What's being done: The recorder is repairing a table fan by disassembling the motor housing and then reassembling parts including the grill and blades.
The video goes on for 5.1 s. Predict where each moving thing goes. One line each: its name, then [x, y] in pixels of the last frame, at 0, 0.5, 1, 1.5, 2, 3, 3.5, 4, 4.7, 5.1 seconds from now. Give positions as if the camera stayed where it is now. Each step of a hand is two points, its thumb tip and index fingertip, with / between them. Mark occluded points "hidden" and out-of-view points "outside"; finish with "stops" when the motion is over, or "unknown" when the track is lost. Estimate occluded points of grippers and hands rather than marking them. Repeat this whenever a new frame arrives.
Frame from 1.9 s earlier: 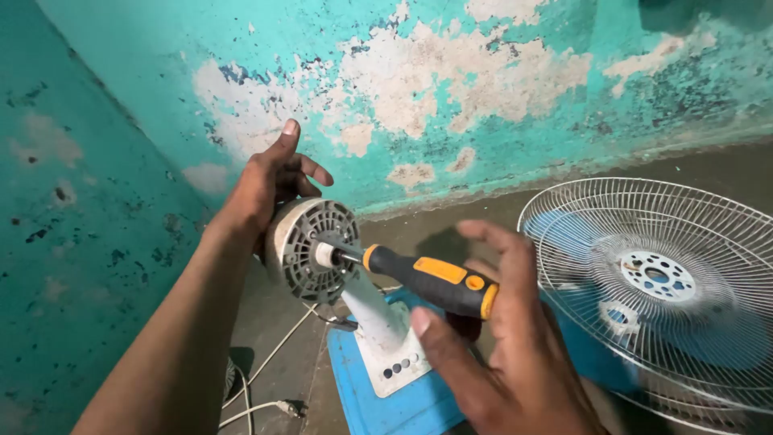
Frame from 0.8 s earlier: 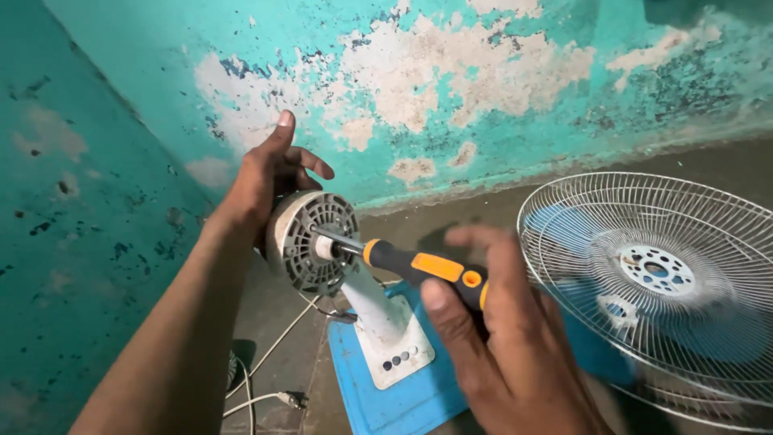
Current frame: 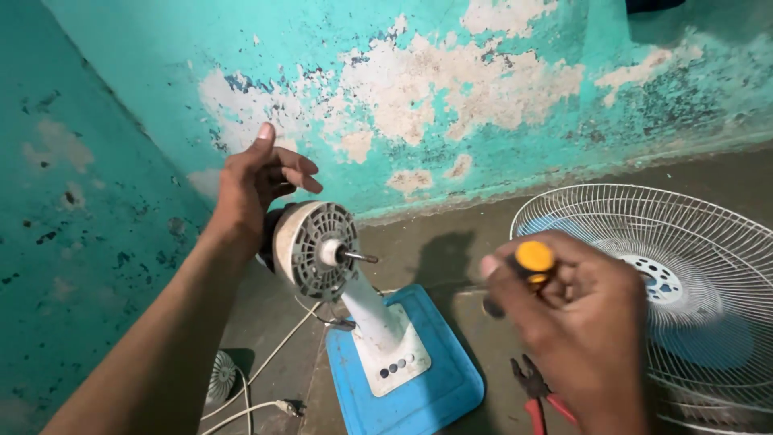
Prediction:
black and orange screwdriver: [517, 275] [456, 329] hidden hidden hidden hidden hidden hidden hidden hidden
table fan body with motor and blue base: [350, 290] [359, 285] [364, 280] [362, 288] [374, 294] [361, 318] [360, 315] [374, 312] stops
left hand: [262, 127]/[305, 169] [341, 247]/[287, 206] [305, 249]/[363, 185] [315, 262]/[328, 183] [320, 272]/[328, 182] [333, 306]/[314, 202] [342, 299]/[309, 198] [359, 239]/[315, 210] [368, 246]/[313, 205] [368, 251]/[319, 203]
right hand: [491, 264]/[493, 263] [432, 336]/[448, 334] [454, 402]/[470, 387] [442, 404]/[466, 381] [458, 367]/[469, 344] [392, 304]/[394, 279] [388, 315]/[390, 271] [351, 327]/[412, 246] [336, 310]/[379, 233] [330, 314]/[387, 239]

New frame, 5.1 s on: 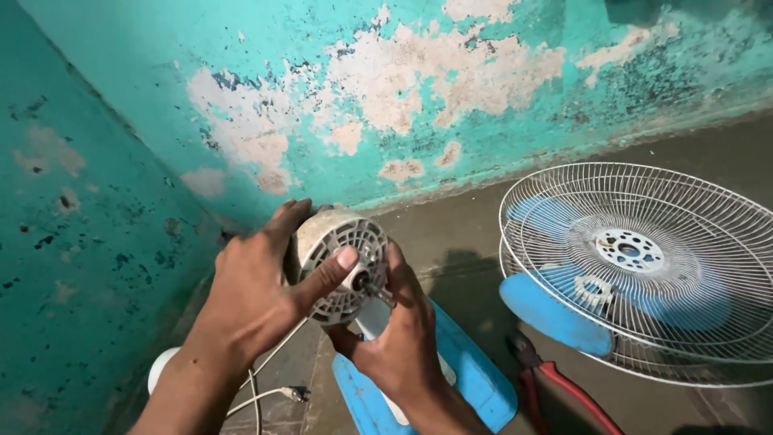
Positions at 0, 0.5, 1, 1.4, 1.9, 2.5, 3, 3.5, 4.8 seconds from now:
black and orange screwdriver: hidden hidden hidden hidden hidden [459, 418] [459, 418] hidden [487, 287]
table fan body with motor and blue base: [368, 317] [362, 319] [369, 317] [373, 312] [372, 321] [371, 324] [364, 321] [393, 315] [379, 310]
left hand: [362, 256]/[307, 205] [332, 230]/[318, 200] [357, 244]/[300, 222] [355, 237]/[301, 217] [366, 317]/[298, 242] [361, 306]/[308, 251] [356, 297]/[245, 244] [349, 272]/[317, 212] [334, 218]/[335, 222]
right hand: [326, 320]/[380, 239] [359, 324]/[387, 255] [371, 337]/[380, 268] [356, 348]/[384, 258] [378, 314]/[384, 262] [398, 327]/[399, 272] [461, 399]/[481, 386] [430, 391]/[444, 389] [514, 280]/[534, 263]

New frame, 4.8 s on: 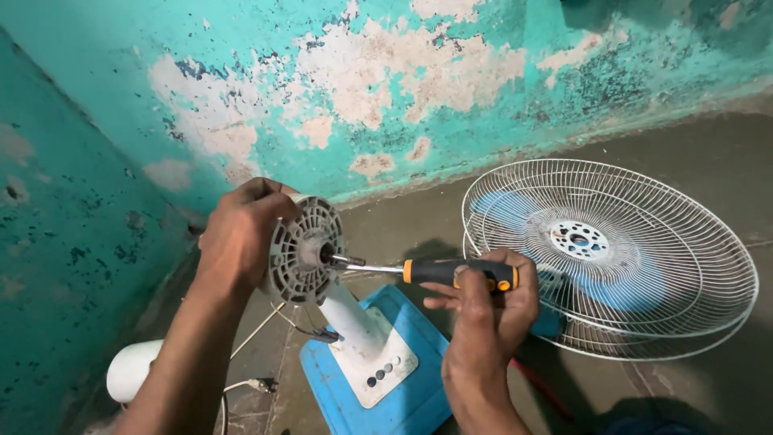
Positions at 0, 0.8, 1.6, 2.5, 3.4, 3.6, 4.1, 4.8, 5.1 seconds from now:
black and orange screwdriver: [432, 272] [415, 262] [398, 285] [391, 300] [364, 339] [358, 333] [364, 339] [380, 325] [385, 332]
table fan body with motor and blue base: [336, 302] [332, 307] [318, 314] [316, 317] stops
left hand: [288, 209]/[291, 214] [313, 183]/[328, 215] [318, 182]/[320, 215] [327, 187]/[326, 219] [334, 202]/[336, 223] [338, 211]/[335, 226] [342, 210]/[338, 226] stops
right hand: [466, 269]/[485, 252] [450, 266]/[459, 239] [453, 279]/[457, 257] [447, 320]/[424, 273] [414, 335]/[400, 325] [406, 349]/[402, 302] [404, 333]/[399, 326] [421, 319]/[417, 314] [415, 328]/[419, 304]

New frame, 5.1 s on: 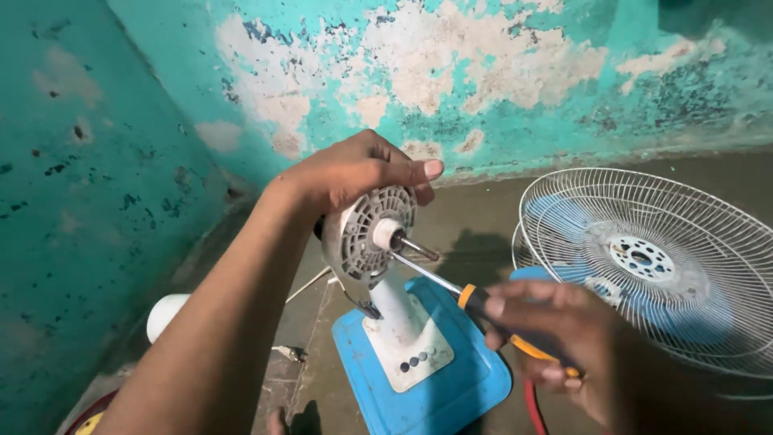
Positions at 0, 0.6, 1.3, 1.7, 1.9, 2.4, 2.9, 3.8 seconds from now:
black and orange screwdriver: [486, 308] [483, 296] [487, 299] [491, 298] [491, 301] [488, 303] [492, 296] [498, 292]
left hand: [436, 175]/[418, 199] [436, 168]/[418, 194] [441, 170]/[423, 198] [439, 171]/[423, 199] [440, 171]/[424, 196] [382, 85]/[427, 153] [347, 58]/[424, 138] [377, 78]/[429, 150]
right hand: [487, 312]/[489, 289] [534, 300]/[512, 307] [516, 297]/[504, 297] [525, 294]/[505, 297] [507, 309]/[498, 294] [500, 310]/[498, 290] [512, 306]/[487, 316] [507, 309]/[506, 274]

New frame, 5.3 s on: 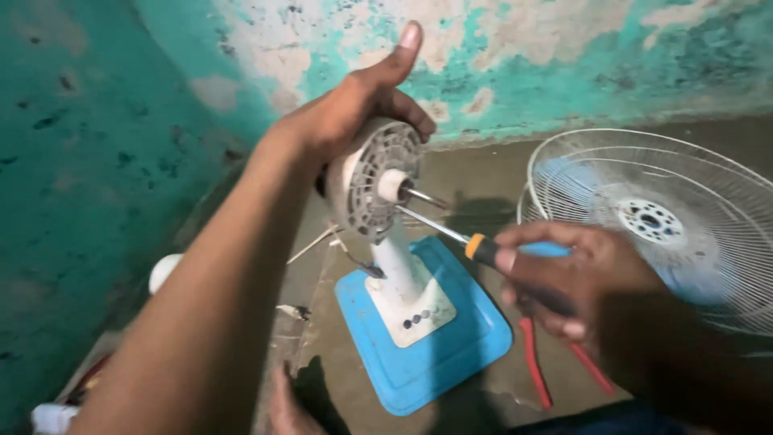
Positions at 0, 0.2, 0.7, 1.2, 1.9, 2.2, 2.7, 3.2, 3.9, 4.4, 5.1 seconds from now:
black and orange screwdriver: [490, 254] [502, 255] [501, 260] [505, 258] [518, 255] [519, 259] [523, 270] [527, 265] [518, 240] [502, 334] [412, 361]
table fan body with motor and blue base: [388, 247] [391, 248] [397, 243] [409, 242] [414, 240] [415, 240] [403, 250] [408, 249] [392, 232] [387, 233] [380, 223]
left hand: [412, 28]/[425, 136] [419, 38]/[424, 138] [420, 40]/[424, 132] [436, 42]/[431, 131] [436, 41]/[433, 132] [437, 41]/[434, 134] [414, 77]/[421, 145] [434, 78]/[403, 113] [370, 147]/[355, 117] [370, 141]/[346, 94] [386, 65]/[388, 112]
right hand: [484, 280]/[488, 244] [496, 274]/[505, 243] [500, 267]/[491, 254] [512, 275]/[507, 270] [519, 268]/[500, 258] [522, 268]/[513, 253] [508, 279]/[515, 240] [506, 273]/[507, 240] [506, 254]/[504, 220] [502, 342]/[500, 318] [348, 232]/[439, 142]

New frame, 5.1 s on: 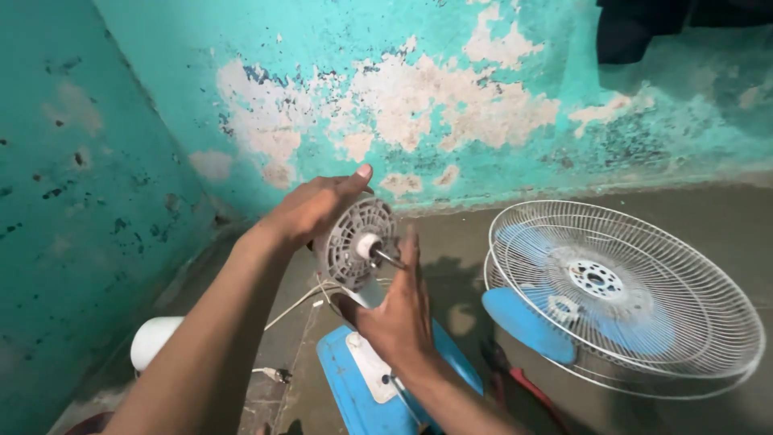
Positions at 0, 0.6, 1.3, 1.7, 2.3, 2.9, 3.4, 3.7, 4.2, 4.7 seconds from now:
black and orange screwdriver: [420, 427] [420, 427] [420, 427] [420, 427] [420, 427] [420, 427] [420, 427] [420, 427] [428, 412] [411, 298]
left hand: [369, 173]/[371, 203] [381, 167]/[378, 210] [367, 162]/[383, 209] [373, 164]/[387, 214] [364, 162]/[388, 204] [365, 162]/[393, 200] [370, 157]/[396, 184] [353, 147]/[375, 168] [377, 148]/[368, 190] [399, 160]/[367, 205]
right hand: [339, 301]/[411, 226] [340, 283]/[401, 239] [338, 291]/[393, 245] [340, 288]/[400, 245] [338, 289]/[402, 247] [335, 291]/[397, 248] [398, 375]/[429, 330] [438, 424]/[445, 416] [450, 420]/[454, 409] [443, 378]/[441, 329]

